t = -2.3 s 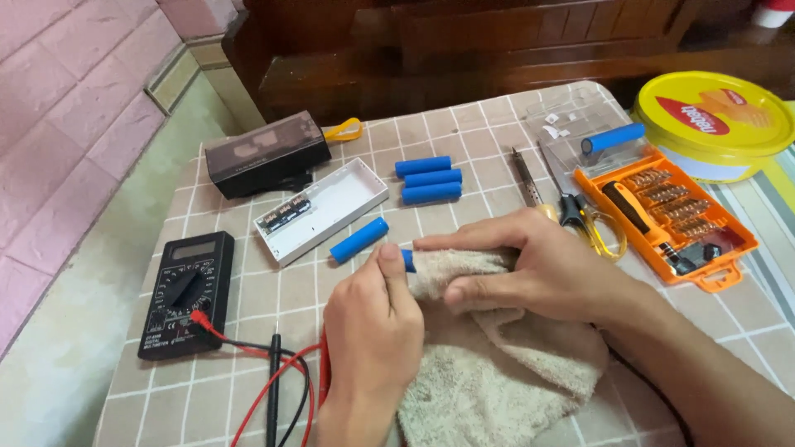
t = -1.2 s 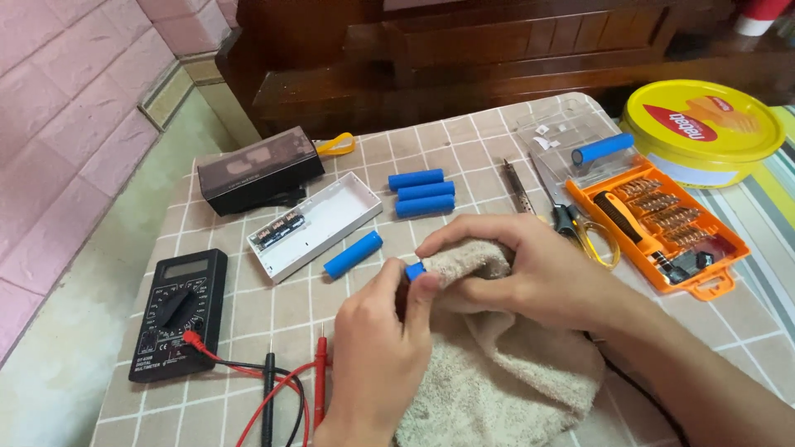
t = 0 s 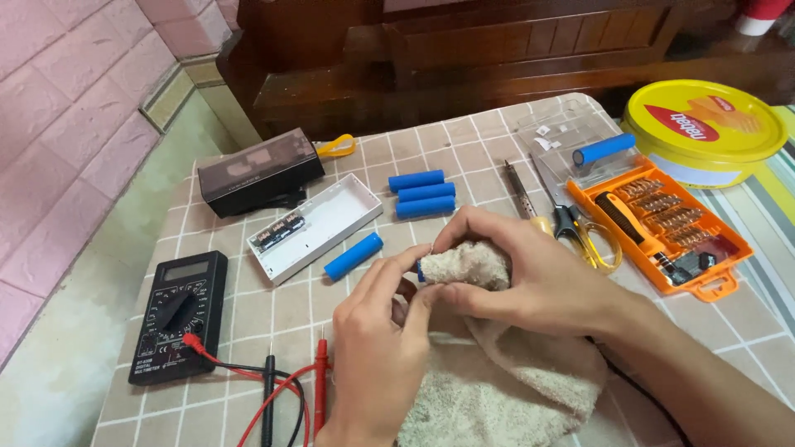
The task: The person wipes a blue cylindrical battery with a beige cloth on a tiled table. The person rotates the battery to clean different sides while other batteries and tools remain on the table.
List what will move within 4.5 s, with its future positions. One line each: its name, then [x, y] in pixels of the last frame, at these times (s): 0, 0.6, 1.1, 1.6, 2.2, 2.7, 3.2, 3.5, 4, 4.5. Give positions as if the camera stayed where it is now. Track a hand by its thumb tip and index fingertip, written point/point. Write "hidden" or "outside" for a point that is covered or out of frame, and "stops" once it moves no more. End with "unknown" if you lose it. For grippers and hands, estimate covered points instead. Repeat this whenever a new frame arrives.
blue cylindrical battery: [420, 269] [429, 272] [408, 263] [420, 282] [403, 283] [429, 259] [426, 259] [429, 266] [427, 263] [435, 258]
beige cloth: [499, 354] [500, 355] [494, 353] [499, 350] [498, 355] [498, 338] [498, 340] [501, 343] [497, 343] [501, 338]
left hand: [432, 287]/[434, 247] [438, 289]/[442, 257] [416, 268]/[411, 266] [404, 267]/[412, 316] [380, 265]/[399, 311] [391, 257]/[409, 309] [400, 260]/[402, 307] [413, 265]/[416, 299] [407, 264]/[409, 303] [421, 269]/[406, 311]
right hand: [441, 292]/[437, 258] [463, 293]/[445, 261] [446, 269]/[433, 251] [442, 264]/[447, 267] [447, 323]/[431, 280] [474, 236]/[450, 232] [465, 260]/[444, 238] [467, 247]/[476, 256] [467, 268]/[457, 248] [475, 229]/[452, 234]

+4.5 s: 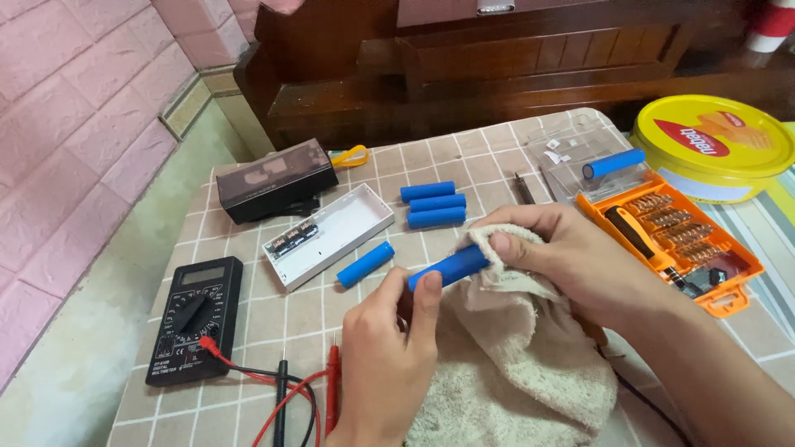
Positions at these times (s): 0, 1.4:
blue cylindrical battery: [448, 268] [398, 264]
left hand: [435, 278]/[419, 319] [400, 263]/[390, 254]
right hand: [488, 240]/[465, 245] [466, 268]/[451, 258]

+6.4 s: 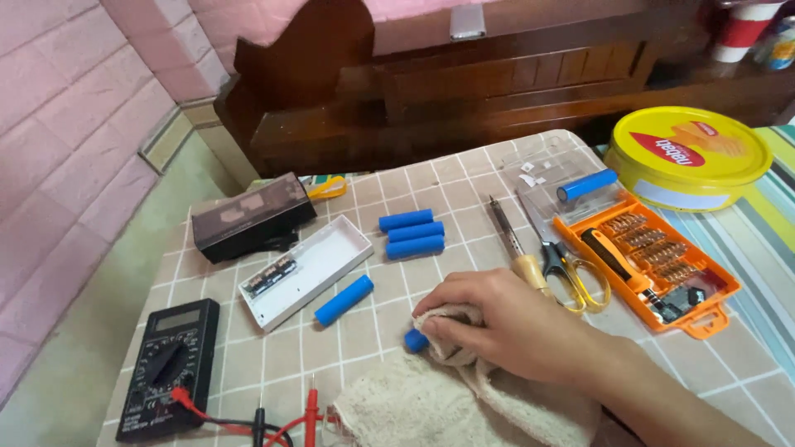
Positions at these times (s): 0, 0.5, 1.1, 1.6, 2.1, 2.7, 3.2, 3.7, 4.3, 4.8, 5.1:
blue cylindrical battery: [416, 339] [418, 344] [405, 334] [414, 336] [410, 327] [398, 332] [387, 324] [413, 336] hidden hidden hidden
beige cloth: [466, 397] [471, 393] [492, 390] stops
right hand: [424, 325]/[418, 324] [424, 329]/[417, 326] [433, 321]/[418, 311] [425, 345]/[414, 324] [420, 325]/[429, 323] [429, 348]/[418, 316] [428, 330]/[421, 294] [452, 336]/[417, 309] [431, 343]/[432, 317] [425, 325]/[426, 301] [453, 326]/[426, 312]

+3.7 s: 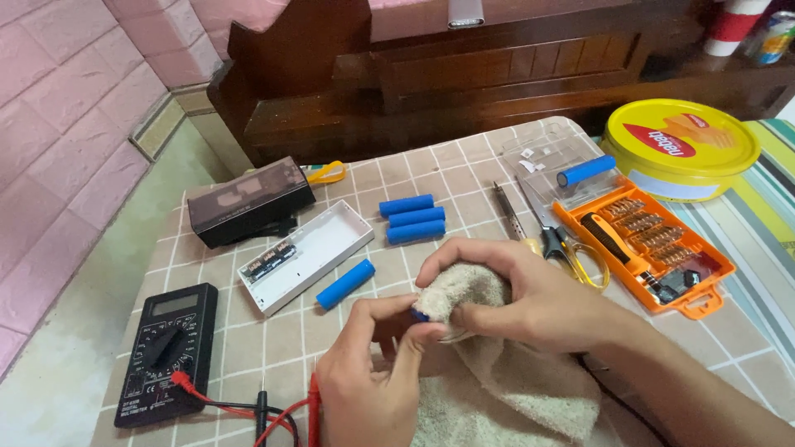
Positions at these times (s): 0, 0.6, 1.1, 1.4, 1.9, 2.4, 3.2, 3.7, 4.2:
blue cylindrical battery: [420, 315] hidden hidden hidden hidden [410, 308] [446, 345] hidden hidden
beige cloth: [499, 369] [498, 370] [499, 371] [498, 369] [498, 367] [500, 370] [509, 381] [510, 383] [505, 377]
left hand: [437, 318]/[416, 306] [423, 317]/[421, 302] [413, 312]/[406, 288] [442, 326]/[429, 335] [462, 336]/[423, 356] [398, 308]/[400, 329] [481, 347]/[431, 363] [488, 362]/[436, 381] [453, 341]/[437, 361]
right hand: [459, 315]/[424, 289] [438, 321]/[438, 297] [431, 305]/[431, 282] [460, 306]/[432, 292] [445, 312]/[423, 285] [454, 320]/[433, 290] [488, 334]/[445, 318] [494, 342]/[447, 323] [483, 323]/[449, 310]

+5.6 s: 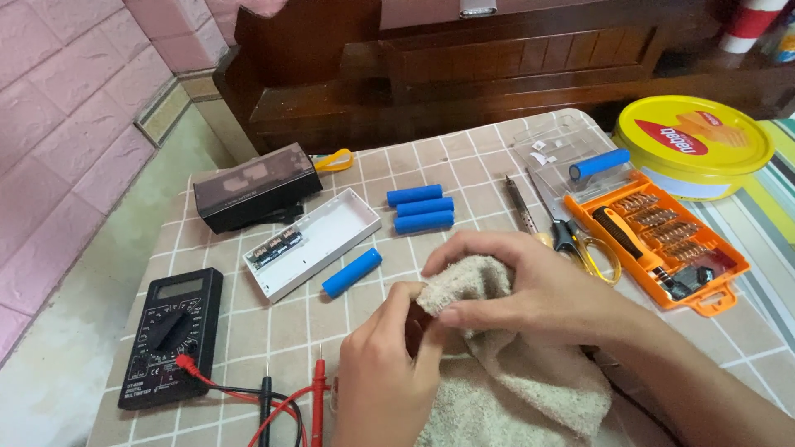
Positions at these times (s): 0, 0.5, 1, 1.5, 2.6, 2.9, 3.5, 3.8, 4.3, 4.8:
blue cylindrical battery: hidden [432, 315] [430, 311] [435, 302] [419, 292] [407, 295] [418, 292] [412, 294] [436, 299] [418, 290]
left hand: [446, 315]/[430, 299] [451, 317]/[431, 291] [440, 322]/[416, 296] [449, 312]/[437, 285] [431, 300]/[421, 267] [420, 305]/[417, 274] [444, 300]/[429, 270] [418, 307]/[417, 273] [439, 312]/[430, 269] [445, 311]/[414, 266]
right hand: [444, 311]/[428, 282] [458, 311]/[444, 288] [443, 313]/[432, 288] [444, 289]/[454, 288] [466, 309]/[440, 277] [451, 288]/[429, 266] [469, 281]/[440, 263] [445, 295]/[435, 255] [479, 294]/[445, 271] [442, 318]/[433, 278]

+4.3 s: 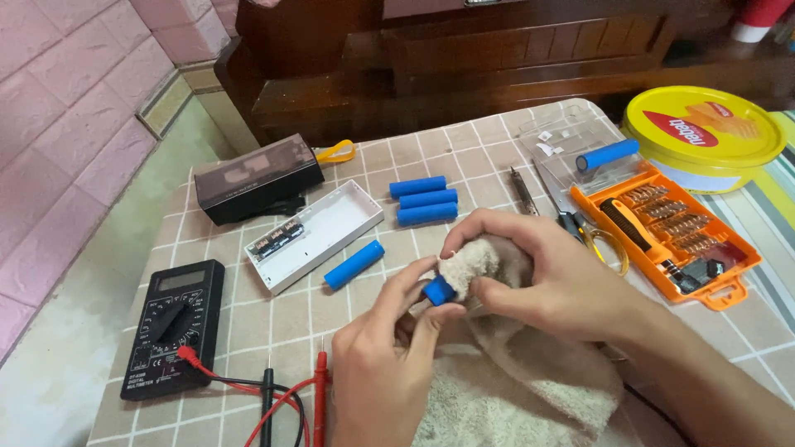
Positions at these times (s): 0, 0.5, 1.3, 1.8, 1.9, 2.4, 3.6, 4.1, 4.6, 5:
blue cylindrical battery: [439, 291] [420, 281] hidden hidden hidden hidden hidden hidden hidden hidden
beige cloth: [514, 360] [514, 361] [508, 363] [504, 348] [505, 342] [510, 355] [495, 356] [502, 362] [508, 361] [509, 364]
left hand: [441, 304]/[432, 259] [447, 303]/[416, 257] [429, 296]/[434, 311] [421, 288]/[405, 273] [447, 296]/[421, 291] [466, 309]/[434, 326] [407, 285]/[410, 279] [433, 301]/[426, 283] [425, 296]/[419, 299] [445, 297]/[420, 322]
right hand: [482, 286]/[447, 262] [444, 309]/[435, 269] [448, 273]/[430, 268] [460, 284]/[444, 251] [471, 264]/[451, 242] [462, 261]/[457, 262] [477, 248]/[454, 240] [447, 296]/[444, 261] [446, 315]/[439, 279] [443, 312]/[438, 274]

